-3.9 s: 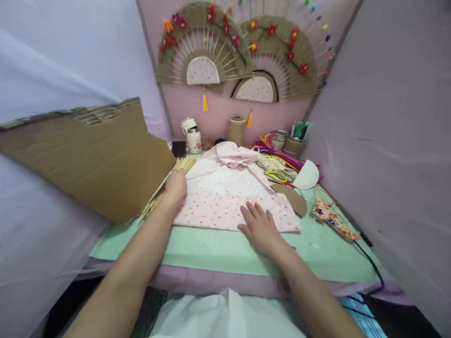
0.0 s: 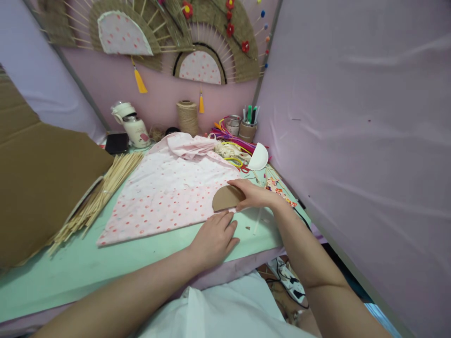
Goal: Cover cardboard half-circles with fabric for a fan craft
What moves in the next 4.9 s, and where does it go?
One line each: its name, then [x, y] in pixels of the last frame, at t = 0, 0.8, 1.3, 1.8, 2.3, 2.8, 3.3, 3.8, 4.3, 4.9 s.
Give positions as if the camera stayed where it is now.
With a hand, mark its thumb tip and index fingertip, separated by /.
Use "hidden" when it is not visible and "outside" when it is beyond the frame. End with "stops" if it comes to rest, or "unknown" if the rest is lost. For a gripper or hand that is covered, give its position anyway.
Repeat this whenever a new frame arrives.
pink polka-dot fabric: [173, 188] [173, 188] [173, 188] [173, 188] [173, 188] [173, 188] [168, 191] [156, 196] [161, 193] [168, 189]
plain brown cardboard half-circle: [228, 197] [230, 198] [228, 198] [228, 197] [229, 186] [238, 156] stops
left hand: [237, 238]/[236, 224] [237, 237]/[237, 225] [236, 237]/[237, 224] [237, 237]/[238, 225] [236, 237]/[237, 225] [187, 205]/[188, 200] [105, 233]/[102, 233] [101, 239]/[100, 248] [97, 239]/[96, 249] [101, 236]/[99, 248]
right hand: [237, 210]/[227, 183] [251, 194]/[244, 186] [232, 207]/[226, 191] [236, 202]/[230, 184] [236, 192]/[231, 172] [250, 184]/[247, 181] [257, 199]/[260, 202] [254, 201]/[259, 206] [256, 199]/[258, 203] [255, 199]/[257, 202]

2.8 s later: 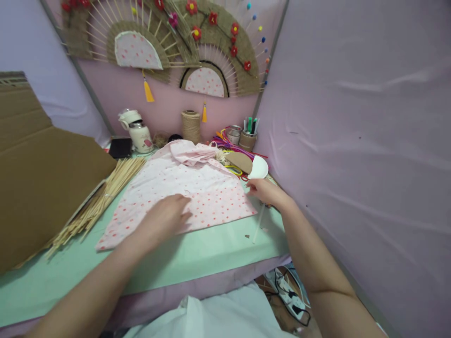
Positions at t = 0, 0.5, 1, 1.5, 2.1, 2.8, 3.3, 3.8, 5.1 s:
pink polka-dot fabric: [185, 191] [174, 195] [163, 200] [167, 197] [174, 194] [174, 193] [173, 193] [174, 195] [175, 197]
left hand: [188, 210]/[189, 206] [105, 236]/[101, 237] [101, 242]/[98, 252] [97, 242]/[95, 253] [101, 239]/[97, 252] [103, 238]/[98, 254] [104, 238]/[99, 253] [103, 238]/[98, 249] [99, 240]/[95, 251]
right hand: [250, 191]/[247, 189] [257, 206]/[259, 210] [254, 208]/[258, 214] [256, 207]/[257, 210] [254, 207]/[256, 210] [240, 191]/[237, 186] [241, 187]/[242, 186] [249, 202]/[249, 193] [257, 208]/[259, 205]

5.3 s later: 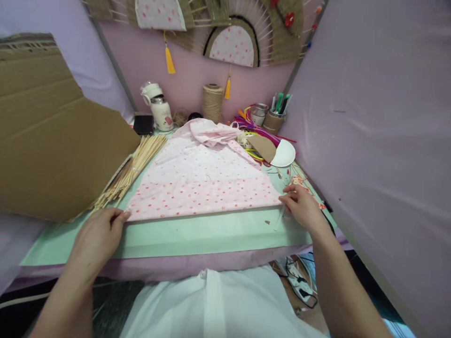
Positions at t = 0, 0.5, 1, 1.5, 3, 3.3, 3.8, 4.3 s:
left hand: [126, 210]/[124, 219] [126, 214]/[121, 218] [198, 203]/[198, 190] [167, 205]/[143, 188] [137, 182]/[136, 188] [136, 187]/[132, 192] [134, 198]/[125, 194] [208, 202]/[210, 192]
right hand: [281, 197]/[283, 193] [279, 199]/[284, 194] [219, 202]/[217, 192] [239, 201]/[254, 185] [262, 173]/[264, 176] [263, 175]/[268, 176] [267, 187]/[275, 181] [211, 202]/[211, 188]

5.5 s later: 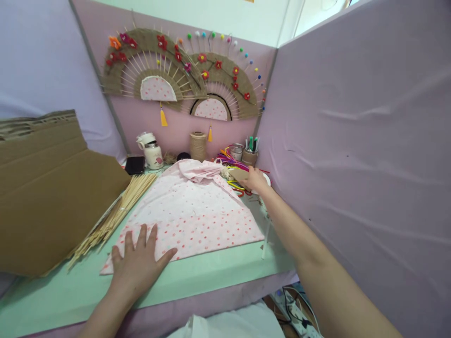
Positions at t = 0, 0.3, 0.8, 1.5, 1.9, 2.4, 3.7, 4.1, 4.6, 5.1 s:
plain brown cardboard half-circle: [241, 176] [239, 174] [230, 227] [240, 226] [240, 225] [241, 226] [230, 230] stops
left hand: [172, 247]/[154, 226] [172, 246]/[154, 226] [172, 246]/[154, 226] [237, 235]/[233, 220] [239, 235]/[236, 214] [239, 236]/[234, 213] [220, 271]/[217, 241] stops
right hand: [240, 182]/[249, 171] [240, 181]/[249, 166] [240, 240]/[229, 209] [263, 249]/[257, 241] [262, 252]/[256, 243] [262, 255]/[257, 242] [235, 235]/[230, 213] [235, 241]/[228, 214] [239, 225]/[235, 206] [230, 229]/[223, 225]

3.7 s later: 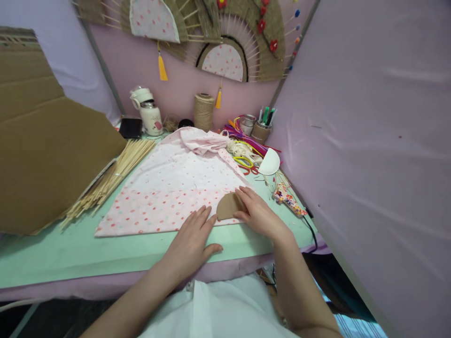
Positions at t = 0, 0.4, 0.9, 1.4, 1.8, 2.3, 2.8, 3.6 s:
plain brown cardboard half-circle: [232, 207] [232, 207] [235, 205] [232, 205] [229, 207] [229, 207] [228, 207] [242, 148]
right hand: [237, 212]/[234, 190] [236, 218]/[231, 191] [243, 204]/[240, 183] [232, 206]/[225, 202] [232, 207]/[224, 201] [231, 207]/[224, 201] [232, 209]/[226, 201] [240, 153]/[250, 143]

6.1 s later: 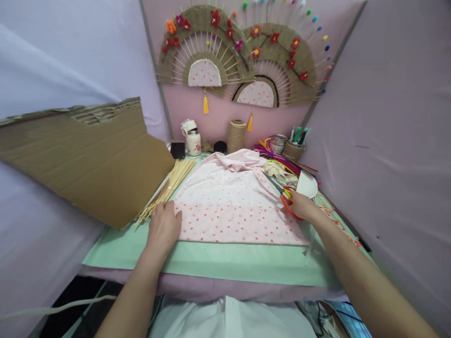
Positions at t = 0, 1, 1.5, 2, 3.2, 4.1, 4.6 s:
pink polka-dot fabric: [234, 200] [239, 146] [278, 84] [248, 199] [238, 208] [237, 208] [247, 204]
scissors with red and yellow handles: [283, 192] [329, 109] [333, 154] [339, 222] [299, 249] [292, 190] [334, 141]
left hand: [178, 211]/[174, 206] [198, 111]/[199, 97] [199, 26]/[215, 27] [220, 140]/[224, 137] [212, 217]/[199, 202] [203, 220]/[210, 215] [211, 223]/[218, 220]
right hand: [281, 209]/[287, 202] [292, 121]/[307, 122] unknown

